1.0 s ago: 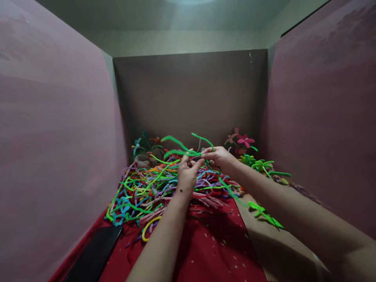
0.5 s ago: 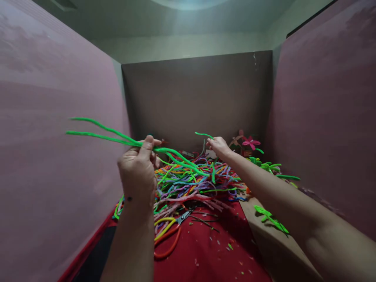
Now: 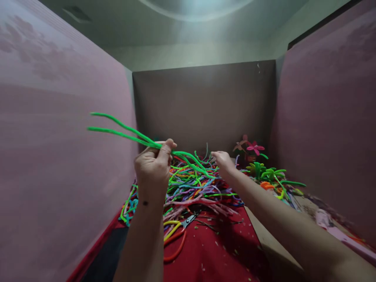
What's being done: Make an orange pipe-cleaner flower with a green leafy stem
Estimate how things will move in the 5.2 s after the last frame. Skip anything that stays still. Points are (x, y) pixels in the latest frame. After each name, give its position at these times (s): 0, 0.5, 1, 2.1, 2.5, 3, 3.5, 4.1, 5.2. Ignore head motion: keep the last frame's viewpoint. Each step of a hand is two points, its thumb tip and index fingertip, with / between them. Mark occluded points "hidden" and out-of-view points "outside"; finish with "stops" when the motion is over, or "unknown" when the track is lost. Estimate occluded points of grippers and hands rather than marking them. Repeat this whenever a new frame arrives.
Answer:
pair of green pipe cleaners: (160, 147) (223, 194) (229, 205) (229, 204) (230, 206) (228, 206) (233, 199) (233, 198) (231, 202)
left hand: (172, 141)/(174, 147) (228, 183)/(220, 194) (236, 207)/(236, 202) (230, 200)/(228, 200) (231, 199)/(229, 201) (227, 197)/(223, 203) (234, 202)/(234, 202) (232, 204)/(237, 206) (228, 194)/(225, 199)
right hand: (208, 149)/(207, 149) (223, 196)/(226, 203) (230, 205)/(229, 207) (232, 208)/(232, 203) (235, 213)/(234, 206) (229, 209)/(230, 210) (234, 200)/(237, 200) (234, 205)/(234, 211) (235, 213)/(227, 215)

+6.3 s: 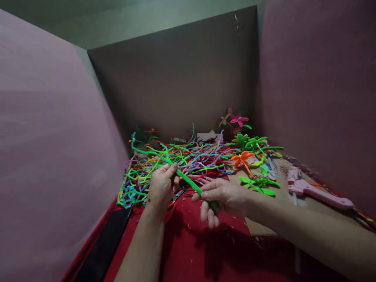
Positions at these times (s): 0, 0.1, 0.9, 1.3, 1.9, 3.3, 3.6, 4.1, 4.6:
pair of green pipe cleaners: (185, 178) (185, 179) (206, 178) (207, 179) (206, 181) (200, 182) (195, 190) (203, 184) (205, 182)
left hand: (179, 163)/(177, 169) (178, 163)/(176, 170) (206, 173)/(208, 172) (206, 174)/(202, 170) (204, 173)/(197, 185) (197, 168)/(194, 174) (192, 166)/(184, 172) (205, 173)/(201, 179) (203, 174)/(197, 186)
right hand: (201, 197)/(195, 201) (201, 197)/(193, 201) (206, 182)/(208, 187) (210, 184)/(214, 188) (208, 183)/(217, 189) (204, 192)/(202, 199) (201, 208)/(198, 216) (206, 185)/(205, 188) (207, 188)/(211, 189)

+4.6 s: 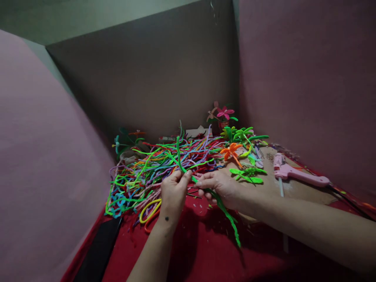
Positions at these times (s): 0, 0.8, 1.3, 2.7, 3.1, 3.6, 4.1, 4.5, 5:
pair of green pipe cleaners: (194, 180) (198, 181) (198, 182) (196, 186) (196, 192) (196, 194) (195, 200) (197, 196) (197, 193)
left hand: (191, 172)/(186, 185) (196, 182)/(199, 181) (193, 183)/(199, 182) (194, 188)/(197, 189) (196, 191)/(191, 194) (196, 192)/(194, 199) (194, 199)/(195, 208) (190, 201)/(193, 203) (200, 192)/(197, 198)
right hand: (196, 186)/(200, 185) (200, 185)/(203, 185) (200, 185)/(203, 184) (200, 188)/(200, 190) (200, 192)/(199, 194) (202, 193)/(200, 198) (205, 202)/(204, 211) (200, 195)/(201, 197) (199, 194)/(200, 197)

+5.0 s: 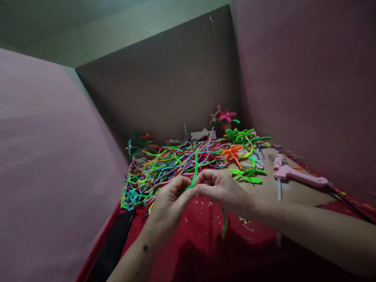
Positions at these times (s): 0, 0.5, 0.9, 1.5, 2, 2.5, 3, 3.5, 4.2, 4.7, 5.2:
pair of green pipe cleaners: (194, 187) (193, 182) (192, 183) (190, 183) (191, 183) (186, 192) (199, 207) (199, 212) (206, 212) (212, 211) (204, 206)
left hand: (198, 186)/(195, 192) (184, 176)/(184, 183) (182, 175)/(183, 180) (183, 173)/(182, 177) (188, 179)/(189, 183) (178, 176)/(178, 181) (187, 182)/(189, 185) (186, 181)/(190, 181) (188, 184)/(188, 184) (195, 183)/(198, 182) (189, 176)/(190, 182)
right hand: (196, 189)/(197, 191) (195, 190)/(193, 190) (199, 193)/(193, 198) (193, 194)/(192, 198) (191, 187)/(194, 199) (191, 209)/(183, 215) (190, 181)/(188, 179) (191, 187)/(195, 198) (190, 187)/(195, 195) (190, 191)/(192, 195) (192, 197)/(194, 202)

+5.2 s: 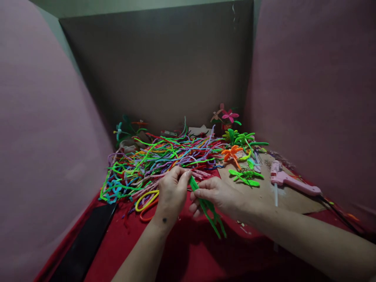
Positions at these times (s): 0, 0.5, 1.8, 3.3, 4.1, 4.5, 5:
pair of green pipe cleaners: (206, 206) (206, 203) (200, 197) (198, 186) (192, 179) stops
left hand: (191, 171)/(190, 178) (201, 176)/(200, 185) (196, 173)/(194, 181) (197, 175)/(191, 179) (187, 167)/(183, 176) (186, 166)/(182, 174) (184, 166)/(181, 171)
right hand: (193, 195)/(195, 200) (197, 194)/(193, 198) (197, 197)/(194, 196) (196, 191)/(194, 199) (198, 189)/(201, 197) (201, 190)/(207, 199) (202, 187)/(207, 197)

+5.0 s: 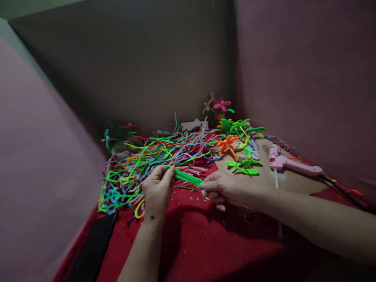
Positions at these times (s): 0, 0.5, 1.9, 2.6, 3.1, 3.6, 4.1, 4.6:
pair of green pipe cleaners: (188, 178) (190, 178) (194, 176) (198, 179) (198, 175) (189, 193) (186, 188) (190, 163)
right hand: (198, 186)/(204, 195) (201, 187)/(205, 195) (201, 184)/(199, 183) (202, 182)/(201, 188) (203, 177)/(205, 177) (206, 179)/(206, 186) (206, 189)/(210, 195) (204, 174)/(203, 183)

